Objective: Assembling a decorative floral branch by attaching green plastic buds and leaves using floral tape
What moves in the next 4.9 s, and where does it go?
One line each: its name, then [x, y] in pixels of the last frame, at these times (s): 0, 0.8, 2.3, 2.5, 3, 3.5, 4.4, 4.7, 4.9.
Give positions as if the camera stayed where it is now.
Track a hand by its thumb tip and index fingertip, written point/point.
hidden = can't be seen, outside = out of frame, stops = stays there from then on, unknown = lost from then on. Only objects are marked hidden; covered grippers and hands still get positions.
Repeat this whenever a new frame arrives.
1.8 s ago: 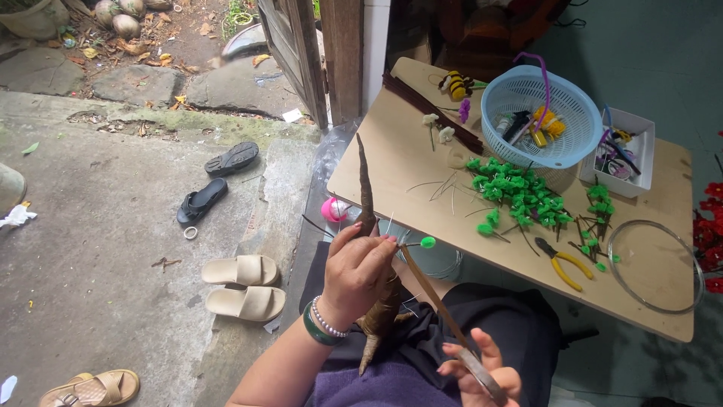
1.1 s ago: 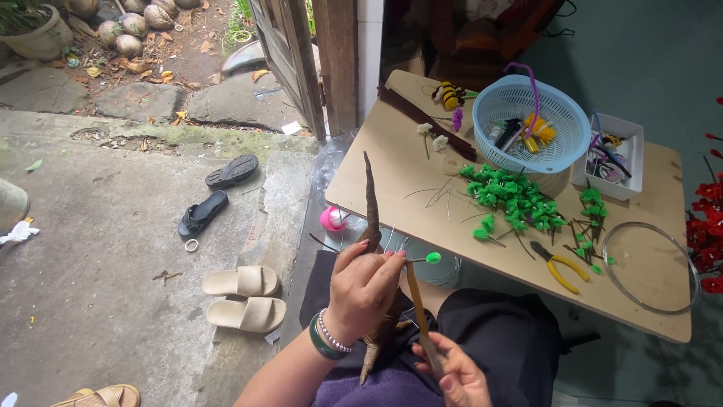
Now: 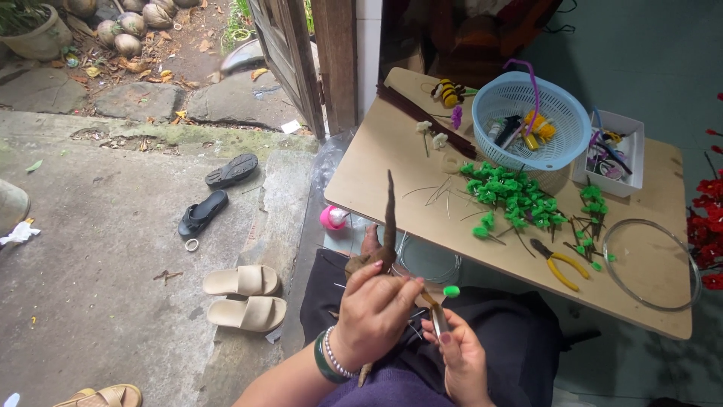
brown tape-wrapped branch with wires and a green bud: [373, 267] [392, 282] [384, 267] [386, 269] [377, 273] [372, 276] [395, 285] [393, 280] [400, 274]
roll of brown floral tape: [439, 323] [469, 243] [436, 361] [410, 363] [416, 329] [424, 293] [432, 251] [438, 237] [444, 236]
left hand: [412, 289]/[423, 282] [414, 321]/[437, 315] [411, 298]/[417, 296] [411, 305]/[415, 301] [409, 309]/[419, 296] [405, 312]/[419, 305] [419, 322]/[433, 323] [410, 314]/[436, 307] [431, 298]/[439, 299]
right hand: [445, 334]/[439, 341] [459, 276]/[464, 259] [403, 357]/[416, 342] [399, 378]/[391, 362] [430, 326]/[400, 313] [489, 318]/[406, 280] [429, 265]/[426, 267] [432, 250]/[443, 262] [435, 256]/[449, 260]

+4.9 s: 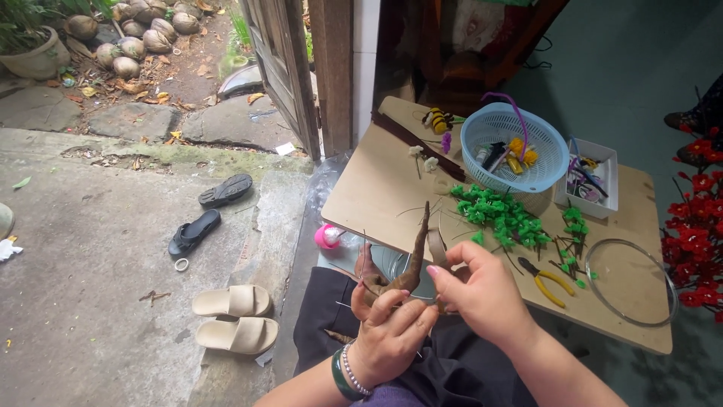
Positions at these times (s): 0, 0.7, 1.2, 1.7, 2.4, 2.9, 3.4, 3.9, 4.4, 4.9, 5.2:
brown tape-wrapped branch with wires and a green bud: [398, 287] [388, 286] [380, 282] [387, 280] [395, 295] [416, 309] [412, 288] [399, 284] [397, 293] [400, 303] [414, 322]
roll of brown floral tape: [438, 251] [404, 356] [402, 382] [410, 360] [442, 322] [461, 303] [440, 298] [420, 358] [440, 309] [450, 306] [469, 326]
left hand: [427, 310]/[435, 311] [410, 308]/[418, 299] [407, 302]/[409, 301] [401, 308]/[412, 300] [408, 327]/[425, 330] [432, 341]/[445, 343] [422, 325]/[427, 320] [413, 311]/[421, 304] [408, 321]/[422, 312] [407, 334]/[408, 283] [416, 355]/[434, 299]
right hand: [430, 270]/[443, 274] [403, 371]/[407, 372] [400, 395]/[387, 371] [418, 378]/[402, 371] [440, 345]/[430, 315] [474, 332]/[447, 295] [425, 330]/[428, 310] [413, 362]/[415, 346] [486, 299]/[420, 306] [447, 316]/[428, 304] [532, 302]/[448, 331]

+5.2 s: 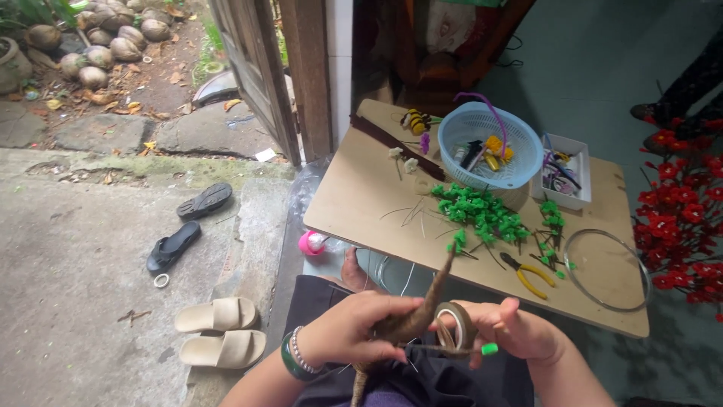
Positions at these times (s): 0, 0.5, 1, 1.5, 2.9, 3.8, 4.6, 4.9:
brown tape-wrapped branch with wires and a green bud: [399, 327] [417, 310] [417, 334] [399, 313] [410, 321] [427, 310] [448, 274] [437, 194]
roll of brown floral tape: [453, 328] [446, 268] [454, 198] [479, 178] outside hidden [437, 309] [437, 309]
left hand: [402, 361]/[418, 302] [424, 344]/[438, 326] [415, 367]/[436, 358] [415, 341]/[420, 328] [398, 309]/[395, 270] [448, 321]/[445, 274] [424, 289]/[482, 277] [430, 217]/[455, 189]
right hand: [513, 300]/[434, 333] [445, 277]/[442, 293] [478, 197]/[453, 215] [525, 178]/[476, 200] outside/[453, 402] [471, 328]/[452, 330] [509, 308]/[504, 307] [479, 226]/[483, 222]

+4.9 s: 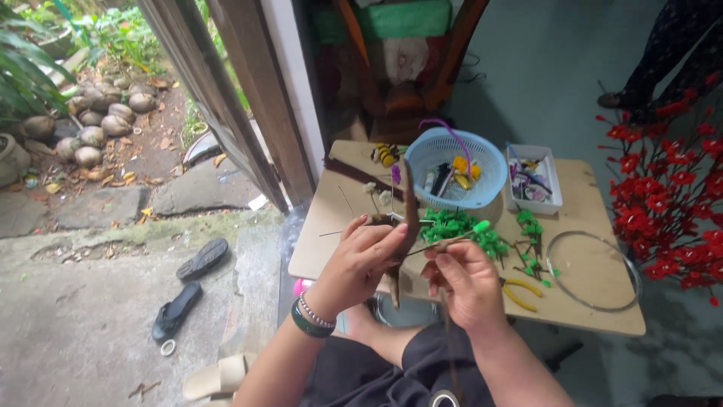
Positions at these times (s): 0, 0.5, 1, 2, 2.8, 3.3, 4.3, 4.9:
brown tape-wrapped branch with wires and a green bud: [395, 235] [377, 215] [335, 190] [362, 209] [362, 214] [367, 213] [371, 198] [359, 203]
left hand: [393, 258]/[406, 231] [364, 237]/[369, 214] [324, 217]/[337, 200] [382, 249]/[393, 224] [383, 236]/[395, 217] [376, 246]/[393, 221] [373, 236]/[391, 215] [362, 247]/[383, 210]
right hand: [441, 259]/[445, 253] [414, 236]/[414, 233] [375, 220]/[373, 214] [404, 238]/[406, 240] [406, 242]/[408, 253] [402, 238]/[402, 241] [472, 237]/[459, 220] [450, 237]/[451, 227]

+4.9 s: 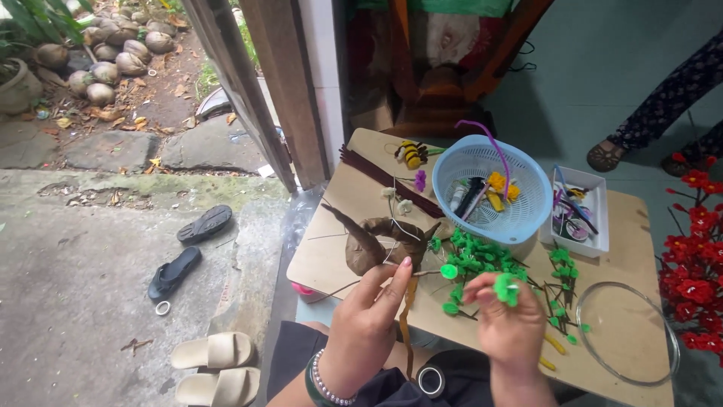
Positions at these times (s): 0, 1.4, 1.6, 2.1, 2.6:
green flower on a short stem: [507, 289] [437, 295] [437, 293] [453, 312] [475, 268]
left hand: [374, 295]/[407, 263] [387, 288]/[409, 273] [390, 287]/[407, 273] [375, 285]/[401, 265] [382, 284]/[403, 262]
right hand: [481, 295]/[483, 284] [418, 292]/[425, 286] [416, 290]/[426, 281] [426, 308]/[444, 296] [476, 277]/[480, 278]

